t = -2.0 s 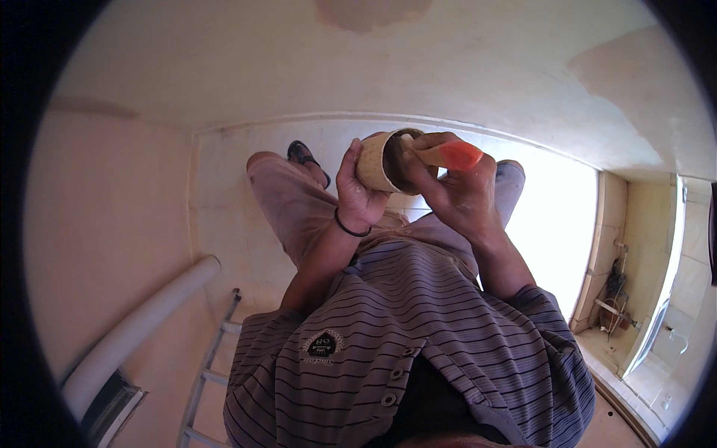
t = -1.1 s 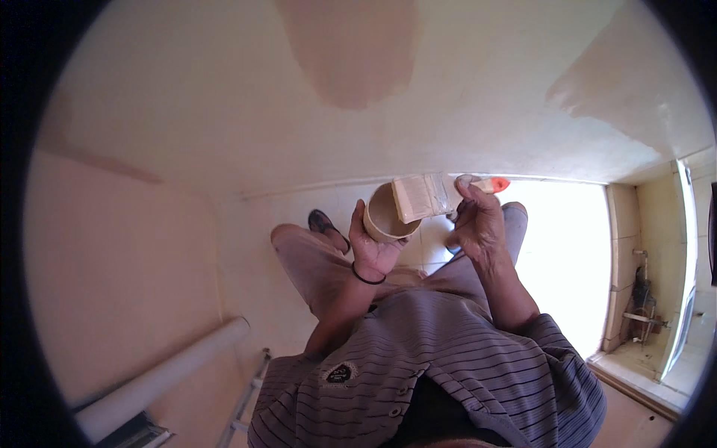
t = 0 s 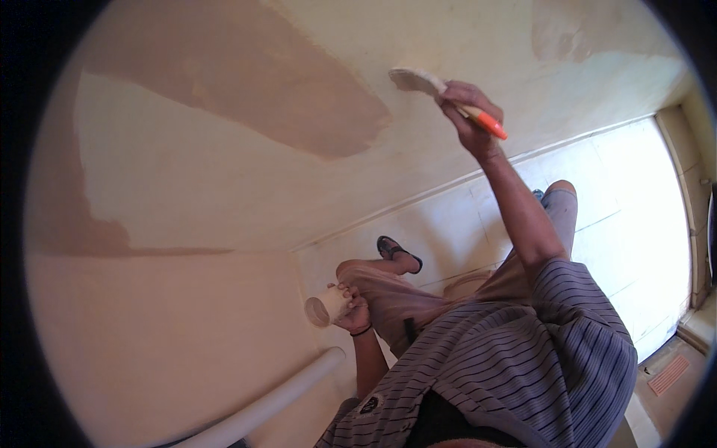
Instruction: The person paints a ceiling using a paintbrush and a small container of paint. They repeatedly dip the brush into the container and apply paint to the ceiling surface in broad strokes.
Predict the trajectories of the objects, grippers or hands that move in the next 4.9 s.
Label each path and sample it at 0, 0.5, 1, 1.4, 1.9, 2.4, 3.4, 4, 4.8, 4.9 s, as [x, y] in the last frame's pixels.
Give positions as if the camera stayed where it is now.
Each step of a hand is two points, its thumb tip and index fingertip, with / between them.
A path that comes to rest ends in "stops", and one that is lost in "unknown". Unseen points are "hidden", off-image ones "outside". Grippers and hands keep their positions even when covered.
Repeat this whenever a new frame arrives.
paintbrush with orange-tipped handle: [446, 96] [405, 142] [419, 128] [485, 99] [454, 108] [582, 72] [594, 53] [536, 70] [458, 66] [503, 42]
right hand: [441, 102]/[446, 94] [413, 154]/[402, 145] [420, 143]/[414, 137] [484, 105]/[484, 100] [447, 122]/[447, 112] [573, 71]/[577, 68] [583, 59]/[586, 54] [525, 77]/[528, 72] [453, 77]/[451, 72] [480, 47]/[481, 45]

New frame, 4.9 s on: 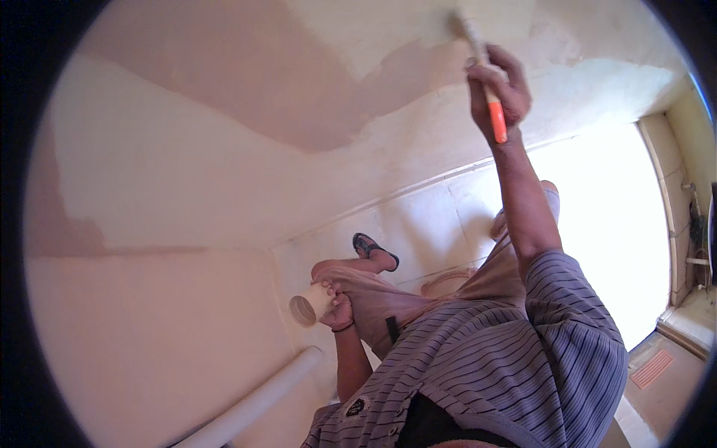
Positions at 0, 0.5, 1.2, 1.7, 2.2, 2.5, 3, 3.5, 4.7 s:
paintbrush with orange-tipped handle: [484, 67] [383, 105] [372, 63] [420, 45] [430, 47] [406, 104] [464, 41] [494, 23] [513, 26]
right hand: [459, 71]/[460, 71] [385, 120]/[378, 116] [374, 89]/[365, 85] [416, 57]/[415, 50] [431, 61]/[422, 52] [413, 115]/[404, 110] [458, 45]/[457, 38] [484, 28]/[476, 20] [496, 22]/[504, 22]

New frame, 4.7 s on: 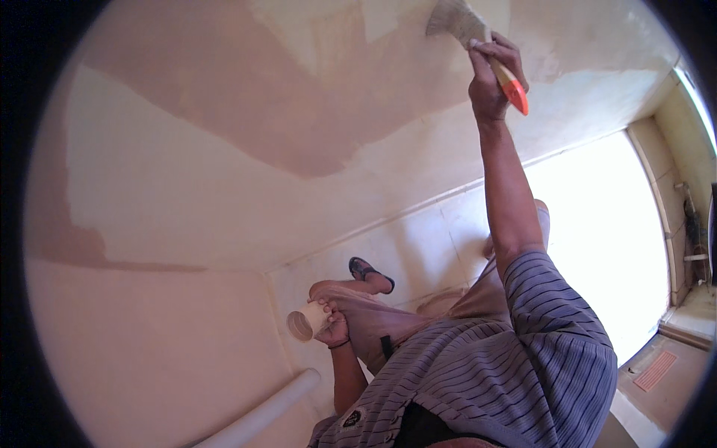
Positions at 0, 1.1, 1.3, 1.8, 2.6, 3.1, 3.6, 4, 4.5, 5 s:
paintbrush with orange-tipped handle: [482, 47] [442, 100] [490, 60] [446, 110] [463, 103] [478, 108] [521, 33] [537, 64] [524, 40] [476, 96]
right hand: [467, 45]/[473, 44] [433, 100]/[433, 98] [482, 68]/[484, 65] [448, 116]/[441, 111] [464, 113]/[460, 109] [471, 111]/[473, 112] [516, 37]/[519, 35] [532, 69]/[532, 67] [519, 45]/[521, 44] [477, 97]/[476, 95]

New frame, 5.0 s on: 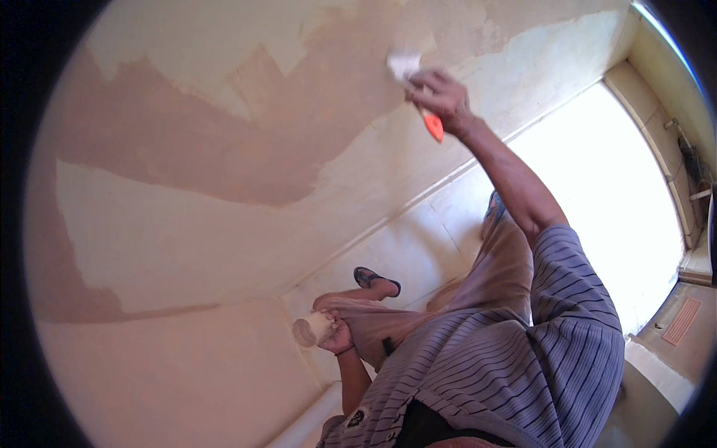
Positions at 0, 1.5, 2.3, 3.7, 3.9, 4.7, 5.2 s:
paintbrush with orange-tipped handle: [417, 91] [427, 78] [472, 25] [342, 160] [353, 131] [436, 221] [425, 218]
small beige paint container: [313, 329] [315, 330] [316, 331] [321, 330] [321, 330] [314, 320] [353, 327]
left hand: [309, 331]/[311, 309] [311, 334]/[314, 311] [311, 334]/[313, 313] [314, 333]/[314, 311] [315, 332]/[315, 311] [310, 327]/[315, 302] [352, 315]/[368, 300]
right hand: [418, 91]/[415, 90] [420, 83]/[420, 81] [451, 30]/[450, 25] [351, 163]/[339, 164] [360, 138]/[347, 138] [433, 215]/[438, 218] [422, 211]/[425, 215]

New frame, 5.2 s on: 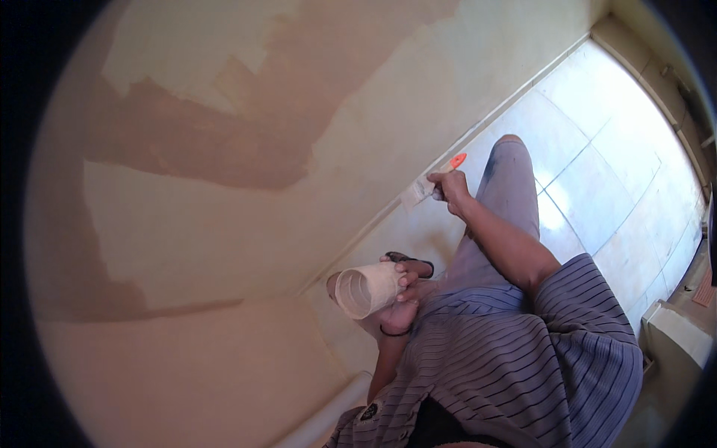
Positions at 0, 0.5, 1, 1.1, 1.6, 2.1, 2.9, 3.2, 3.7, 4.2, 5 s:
paintbrush with orange-tipped handle: [434, 181] [440, 178] [438, 181] [439, 176] [403, 238] [394, 244] [401, 236] [411, 221] [392, 255] [411, 221] [417, 223]
small beige paint container: [367, 289] [355, 271] [380, 267] [388, 261] [411, 255] stops
left hand: [366, 277]/[380, 259] [351, 272]/[368, 250] [362, 271]/[386, 243] [369, 269]/[393, 242] [381, 260]/[399, 238] stops
right hand: [429, 175]/[432, 178] [435, 171]/[437, 174] [434, 170]/[437, 171] [438, 171]/[441, 170] [400, 244]/[395, 226] [390, 257]/[385, 246] [395, 242]/[394, 230] [406, 220]/[407, 207] [392, 260]/[384, 252] [405, 220]/[408, 209] [410, 222]/[413, 210]

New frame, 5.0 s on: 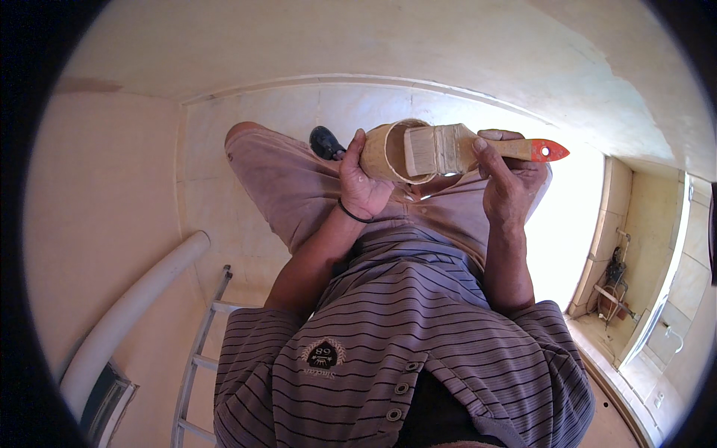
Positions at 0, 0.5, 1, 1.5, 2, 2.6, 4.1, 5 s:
paintbrush with orange-tipped handle: [482, 150] [482, 151] [482, 151] [481, 152] [481, 152] [481, 152] [470, 144] [618, 29]
small beige paint container: [397, 152] [398, 154] [398, 155] hidden hidden [397, 155] [400, 154] [378, 153]
right hand: [480, 143]/[487, 134] [482, 144]/[488, 136] [482, 144]/[487, 137] [482, 145]/[486, 138] [482, 145]/[487, 137] [482, 145]/[486, 137] [507, 129]/[486, 136] [635, 54]/[637, 46]

